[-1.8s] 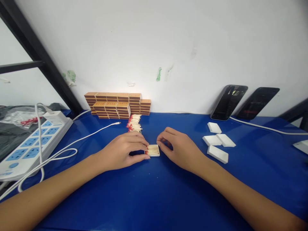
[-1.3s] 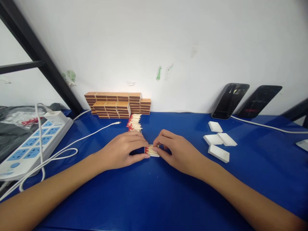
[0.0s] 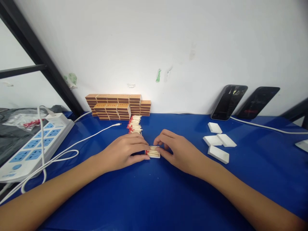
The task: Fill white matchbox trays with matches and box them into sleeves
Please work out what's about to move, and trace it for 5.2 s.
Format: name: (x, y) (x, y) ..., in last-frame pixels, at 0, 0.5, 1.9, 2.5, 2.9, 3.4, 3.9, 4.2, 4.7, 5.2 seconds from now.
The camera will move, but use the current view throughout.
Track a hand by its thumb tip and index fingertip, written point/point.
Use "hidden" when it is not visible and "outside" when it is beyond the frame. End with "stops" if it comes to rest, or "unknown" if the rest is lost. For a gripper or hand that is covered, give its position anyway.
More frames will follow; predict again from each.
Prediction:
white matchbox tray filled with matches: (153, 152) (153, 153) (141, 128) (143, 129) (140, 142) hidden hidden hidden hidden hidden
orange matchbox sleeve: (146, 102) (146, 102) (154, 125) (152, 127) (143, 138) (137, 120) (106, 102) (97, 100) (98, 104) (98, 104)
left hand: (149, 159)/(153, 153) (149, 161)/(154, 149) (141, 135)/(139, 125) (142, 137)/(140, 124) (146, 152)/(144, 126) (133, 127)/(132, 111) (103, 104)/(101, 94) (95, 102)/(94, 93) (99, 104)/(93, 94) (128, 124)/(129, 118)
right hand: (159, 148)/(156, 148) (166, 138)/(164, 140) (157, 124)/(160, 131) (156, 126)/(157, 121) (147, 136)/(139, 129) (152, 135)/(150, 122) (156, 131)/(154, 129) (157, 129)/(155, 129) (170, 122)/(170, 123) (201, 140)/(214, 141)

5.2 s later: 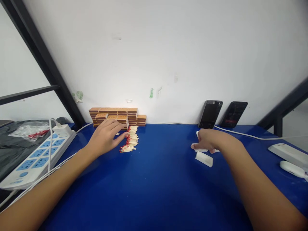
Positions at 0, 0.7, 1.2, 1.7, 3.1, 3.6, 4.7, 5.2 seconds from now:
white matchbox tray: (200, 148) (144, 154) (125, 126) (136, 139) (130, 129) (128, 129) (138, 141) (130, 132)
left hand: (127, 133)/(128, 128) (142, 158)/(144, 154) (126, 131)/(124, 126) (135, 144)/(133, 136) (129, 134)/(128, 128) (130, 134)/(128, 128) (137, 147)/(139, 137) (130, 136)/(129, 130)
right hand: (191, 147)/(202, 148) (141, 152)/(146, 146) (135, 150)/(137, 150) (151, 145)/(153, 149) (131, 153)/(131, 156) (124, 154)/(127, 158) (143, 142)/(145, 145) (131, 154)/(131, 156)

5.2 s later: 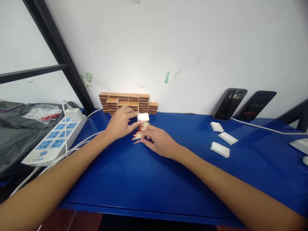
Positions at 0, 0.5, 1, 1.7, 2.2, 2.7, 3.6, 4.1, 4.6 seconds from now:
white matchbox tray: (143, 117) (146, 123) (152, 129) (144, 118) (145, 120) (148, 123) (146, 119) stops
red-tipped matches: (138, 142) (150, 128) (152, 129) hidden hidden hidden hidden hidden hidden
red-tipped matches: hidden hidden hidden (136, 140) (135, 143) (149, 125) hidden hidden hidden
left hand: (143, 122)/(141, 116) (147, 129)/(144, 121) (152, 135)/(153, 125) (144, 123)/(142, 118) (145, 125)/(143, 119) (148, 130)/(147, 122) (146, 124)/(144, 118) stops
right hand: (143, 140)/(143, 142) (154, 128)/(154, 130) (156, 129)/(156, 130) (140, 142)/(137, 140) (139, 143)/(141, 143) (154, 126)/(155, 127) (147, 136)/(146, 137) (143, 139)/(144, 140) (143, 139)/(144, 138)

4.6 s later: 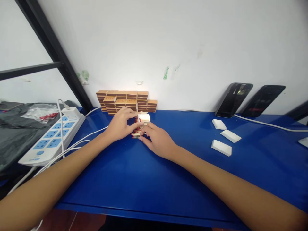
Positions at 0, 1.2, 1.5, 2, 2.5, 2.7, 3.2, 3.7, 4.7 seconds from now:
white matchbox tray: (144, 118) (141, 115) (142, 115) (149, 123) (141, 115) (141, 115) (141, 115) (142, 116) (148, 123)
red-tipped matches: hidden (136, 136) (137, 139) (149, 123) hidden hidden hidden hidden hidden
red-tipped matches: hidden hidden hidden hidden hidden (135, 135) (135, 140) (130, 148) (148, 123)
left hand: (144, 123)/(143, 116) (142, 119)/(139, 113) (142, 120)/(140, 113) (149, 129)/(148, 121) (142, 119)/(140, 112) (141, 119)/(139, 112) (141, 120)/(140, 112) (141, 120)/(140, 113) (147, 129)/(147, 122)
right hand: (141, 138)/(142, 137) (141, 137)/(139, 138) (141, 138)/(143, 139) (153, 121)/(153, 123) (143, 133)/(142, 133) (140, 137)/(139, 137) (140, 139)/(141, 141) (135, 147)/(136, 147) (152, 123)/(151, 125)

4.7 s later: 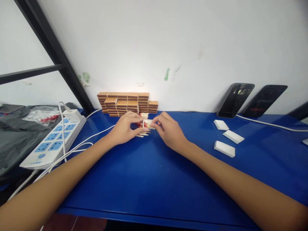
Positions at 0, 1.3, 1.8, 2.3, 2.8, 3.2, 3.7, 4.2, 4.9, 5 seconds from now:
white matchbox tray: (149, 124) (143, 119) (147, 122) (143, 117) (144, 118) (147, 123) (150, 126) (144, 118) stops
red-tipped matches: hidden (140, 139) (149, 122) hidden hidden hidden hidden hidden hidden hidden
red-tipped matches: hidden hidden hidden (140, 135) (140, 137) (149, 122) (150, 125) hidden hidden hidden
left hand: (149, 130)/(149, 123) (144, 123)/(142, 117) (148, 128)/(148, 121) (144, 122)/(142, 116) (144, 123)/(142, 116) (148, 128)/(147, 120) (150, 133)/(150, 126) (144, 122)/(142, 116) stops
right hand: (154, 124)/(153, 125) (146, 136)/(147, 138) (155, 122)/(154, 124) (146, 135)/(147, 137) (146, 136)/(146, 137) (155, 123)/(155, 124) (153, 124)/(155, 126) (146, 133)/(144, 135) stops

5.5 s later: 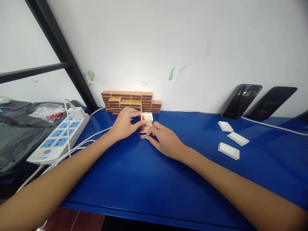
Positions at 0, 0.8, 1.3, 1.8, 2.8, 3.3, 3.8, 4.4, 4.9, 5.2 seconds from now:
white matchbox tray: (147, 117) (147, 119) (149, 119) (147, 118) (146, 118) (152, 127) (155, 128) (155, 129) (153, 126) (145, 118)
red-tipped matches: hidden hidden hidden hidden (149, 133) (154, 126) (155, 127) hidden hidden hidden
left hand: (147, 122)/(146, 115) (149, 124)/(147, 117) (149, 125)/(148, 118) (148, 123)/(145, 116) (149, 123)/(146, 116) (153, 134)/(152, 125) (155, 135)/(156, 127) (156, 136)/(155, 130) (153, 132)/(153, 125) (147, 122)/(145, 116)
right hand: (148, 137)/(149, 138) (153, 128)/(153, 130) (155, 126)/(154, 126) (151, 134)/(150, 134) (155, 132)/(156, 133) (158, 125)/(159, 128) (157, 129)/(156, 126) (154, 126)/(154, 126) (155, 122)/(157, 122) (147, 136)/(146, 137)

